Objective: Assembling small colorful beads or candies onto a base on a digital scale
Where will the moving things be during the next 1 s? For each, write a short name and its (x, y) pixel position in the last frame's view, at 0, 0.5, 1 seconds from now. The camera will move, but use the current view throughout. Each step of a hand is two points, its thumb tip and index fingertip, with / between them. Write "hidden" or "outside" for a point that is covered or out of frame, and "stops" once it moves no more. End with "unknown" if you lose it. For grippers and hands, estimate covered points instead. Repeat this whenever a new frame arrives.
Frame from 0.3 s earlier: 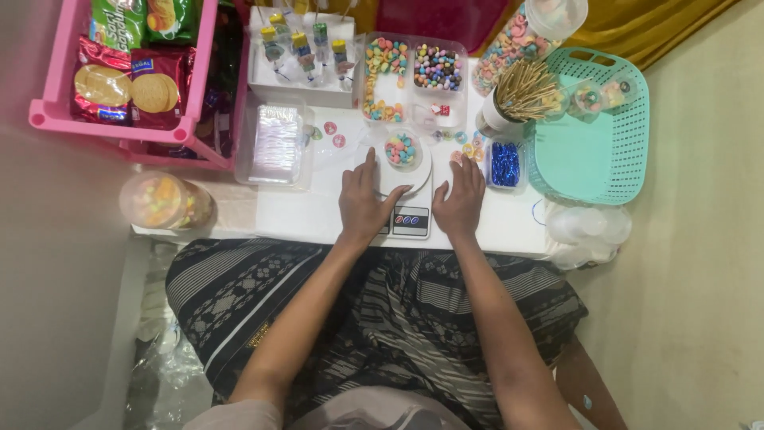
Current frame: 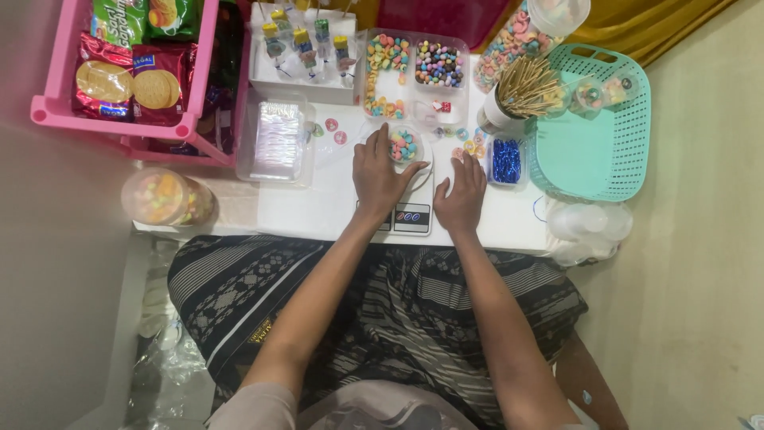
small clear cup of colorful candies: (402, 147) (401, 165) (404, 168)
left hand: (426, 164)/(387, 125) (414, 179)/(393, 144) (417, 181)/(395, 150)

